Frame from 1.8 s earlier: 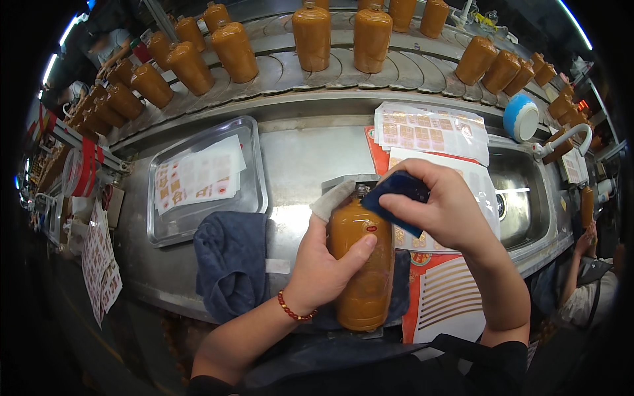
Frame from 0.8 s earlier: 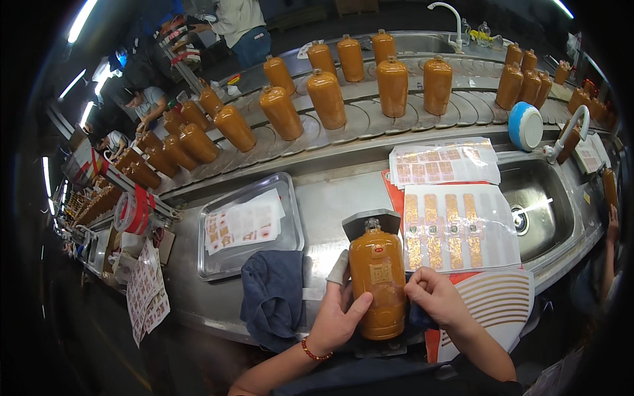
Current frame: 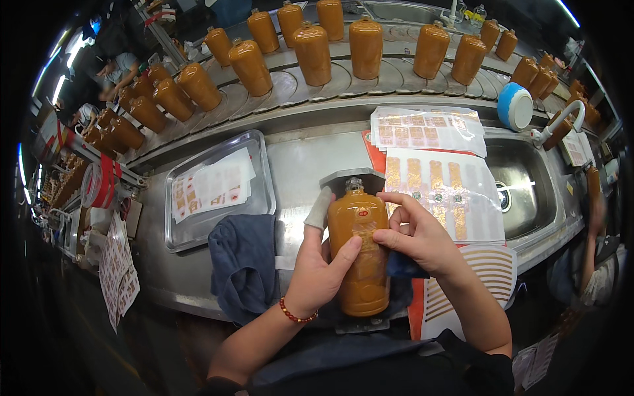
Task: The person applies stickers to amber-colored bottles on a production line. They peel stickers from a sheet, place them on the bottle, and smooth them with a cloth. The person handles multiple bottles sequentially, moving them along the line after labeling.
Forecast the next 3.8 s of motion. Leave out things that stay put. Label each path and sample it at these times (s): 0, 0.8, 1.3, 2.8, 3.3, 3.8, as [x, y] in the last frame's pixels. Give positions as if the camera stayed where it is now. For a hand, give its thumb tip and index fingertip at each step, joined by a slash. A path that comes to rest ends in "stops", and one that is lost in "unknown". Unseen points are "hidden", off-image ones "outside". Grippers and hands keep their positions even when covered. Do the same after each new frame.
blue squeegee card: [404, 264] [407, 271] [405, 298] [414, 285] [410, 274] [417, 217]
left hand: [356, 241]/[331, 195] [363, 250]/[331, 197] [365, 274]/[333, 215] [357, 258]/[336, 216] [362, 246]/[334, 200] [366, 253]/[333, 199]
right hand: [372, 237]/[376, 198] [373, 253]/[380, 199] [376, 274]/[381, 229] [385, 260]/[380, 226] [378, 247]/[381, 208] [412, 214]/[409, 184]

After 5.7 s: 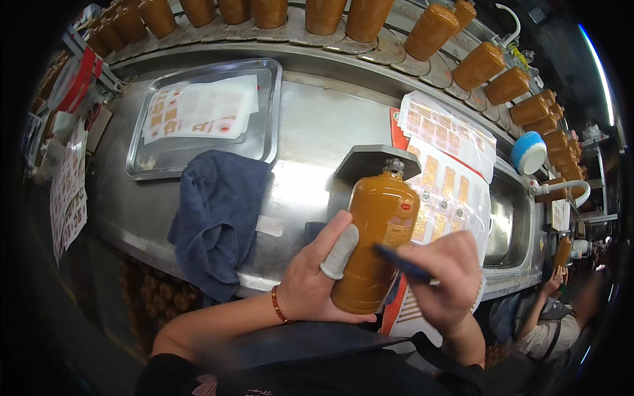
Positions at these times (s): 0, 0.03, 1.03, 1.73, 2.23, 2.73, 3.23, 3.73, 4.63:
amber bottle: [376, 239] [376, 238] [373, 237] [378, 240] [378, 241] [380, 241] [370, 241] [362, 237] [375, 241]
blue squeegee card: [401, 263] [417, 245] [425, 230] [412, 263] [391, 263] [399, 265] [429, 205] [434, 249] [443, 231]
left hand: [371, 315]/[357, 227] [369, 316]/[357, 227] [362, 310]/[354, 224] [363, 310]/[355, 225] [365, 310]/[356, 229] [364, 310]/[357, 229] [356, 315]/[351, 228] [351, 317]/[341, 222] [282, 242]/[277, 199]
right hand: [408, 268]/[402, 247] [417, 259]/[418, 239] [411, 253]/[412, 240] [422, 247]/[421, 225] [417, 274]/[400, 244] [413, 262]/[409, 237] [420, 213]/[425, 196] [428, 242]/[436, 230] [428, 240]/[434, 223]

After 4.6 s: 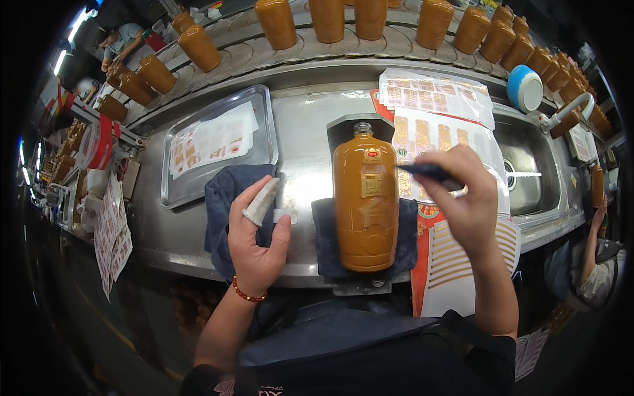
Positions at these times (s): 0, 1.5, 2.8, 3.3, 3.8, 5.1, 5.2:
blue squeegee card: [430, 174] [391, 205] [384, 193] [437, 185] [386, 154] [483, 156] [498, 150]
left hand: [288, 221]/[275, 186] [388, 275]/[346, 178] [389, 276]/[346, 180] [387, 282]/[343, 181] [384, 279]/[337, 181] [371, 283]/[338, 202] [374, 282]/[356, 216]
right hand: [420, 189]/[416, 168] [410, 218]/[382, 198] [391, 194]/[378, 175] [416, 184]/[420, 169] [386, 166]/[377, 151] [490, 140]/[480, 132] [505, 128]/[494, 131]

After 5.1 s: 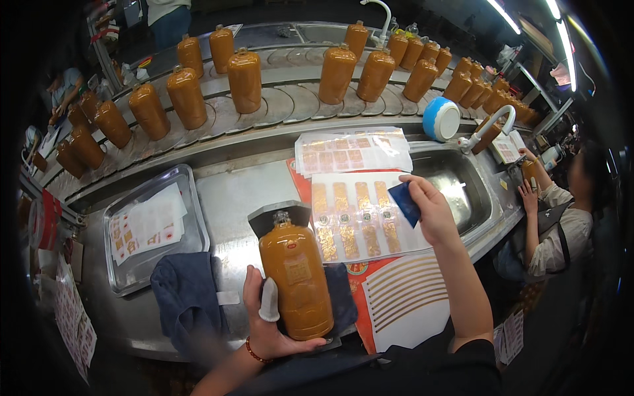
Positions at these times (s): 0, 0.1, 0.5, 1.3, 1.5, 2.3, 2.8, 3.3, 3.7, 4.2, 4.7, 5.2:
blue squeegee card: [404, 203] [421, 189] [410, 176] [423, 201] [425, 201] [450, 248] [400, 358] [372, 330] [372, 328] [369, 328] [368, 327] [364, 331]
gold sticker strip with green emblem: [387, 216] [387, 216] [387, 216] [393, 214] [395, 211] [378, 222] [325, 348] [309, 311] [310, 312] [308, 312] [306, 311] [312, 310]
left hand: [323, 342]/[272, 280] [325, 340]/[292, 290] [324, 342]/[305, 309] [328, 342]/[297, 296] [326, 339]/[294, 292] [317, 349]/[287, 296] [302, 356]/[294, 303] [283, 321]/[264, 279] [283, 319]/[262, 277] [280, 320]/[261, 279] [278, 318]/[259, 279] [279, 311]/[248, 265]
right hand: [409, 187]/[398, 181] [424, 167]/[414, 173] [395, 154]/[402, 164] [397, 189]/[418, 179] [400, 191]/[417, 173] [440, 214]/[438, 210] [376, 337]/[383, 327] [349, 301]/[350, 299] [349, 298]/[350, 298] [347, 297]/[346, 296] [344, 296]/[346, 297] [340, 299]/[350, 261]

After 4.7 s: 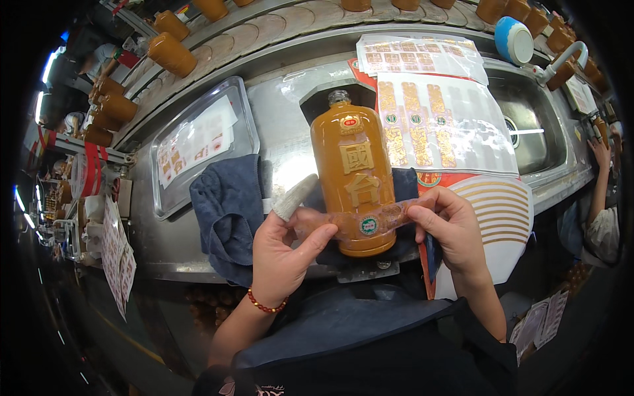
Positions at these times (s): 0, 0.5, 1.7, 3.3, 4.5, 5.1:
blue squeegee card: [433, 254] [426, 258] [424, 247] [423, 256] [414, 268] [419, 263]
gold sticker strip with green emblem: [364, 225] [370, 224] [373, 227] [382, 228] [371, 232] [356, 233]
left hand: [329, 231]/[311, 181] [332, 221]/[299, 166] [342, 214]/[320, 168] [354, 219]/[332, 172] unknown
right hand: [410, 209]/[412, 212] [406, 213]/[420, 168] [393, 209]/[388, 178] [389, 227]/[392, 175] [373, 233]/[386, 181] [383, 218]/[386, 179]

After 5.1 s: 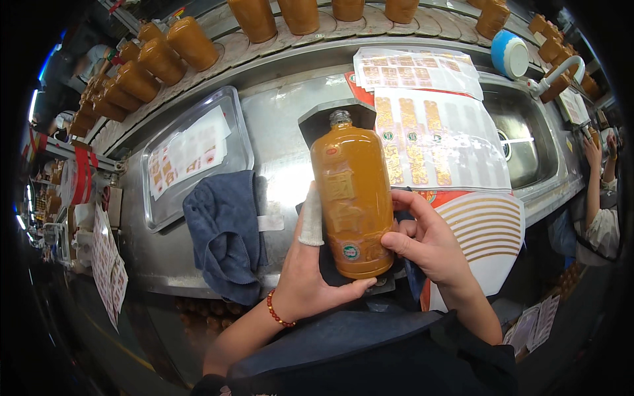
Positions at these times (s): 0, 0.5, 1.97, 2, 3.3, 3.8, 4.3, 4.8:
blue squeegee card: [415, 280] [416, 279] [425, 208] [423, 205] [400, 236] [403, 254] [396, 268] [437, 254]
gold sticker strip with green emblem: [353, 251] [349, 251] [346, 252] [347, 252] [343, 245] [348, 249] [357, 252] [372, 249]
left hand: [369, 284]/[320, 191] [370, 248]/[323, 180] [371, 277]/[315, 181] [371, 274]/[317, 180] [354, 272]/[311, 185] [357, 269]/[328, 187] [368, 265]/[322, 183] [369, 272]/[329, 186]
right hand: [380, 238]/[382, 197] [380, 237]/[381, 198] [438, 192]/[422, 176] [426, 202]/[419, 177] [409, 230]/[408, 209] [406, 258]/[402, 241] [401, 302]/[379, 293] [426, 257]/[439, 223]

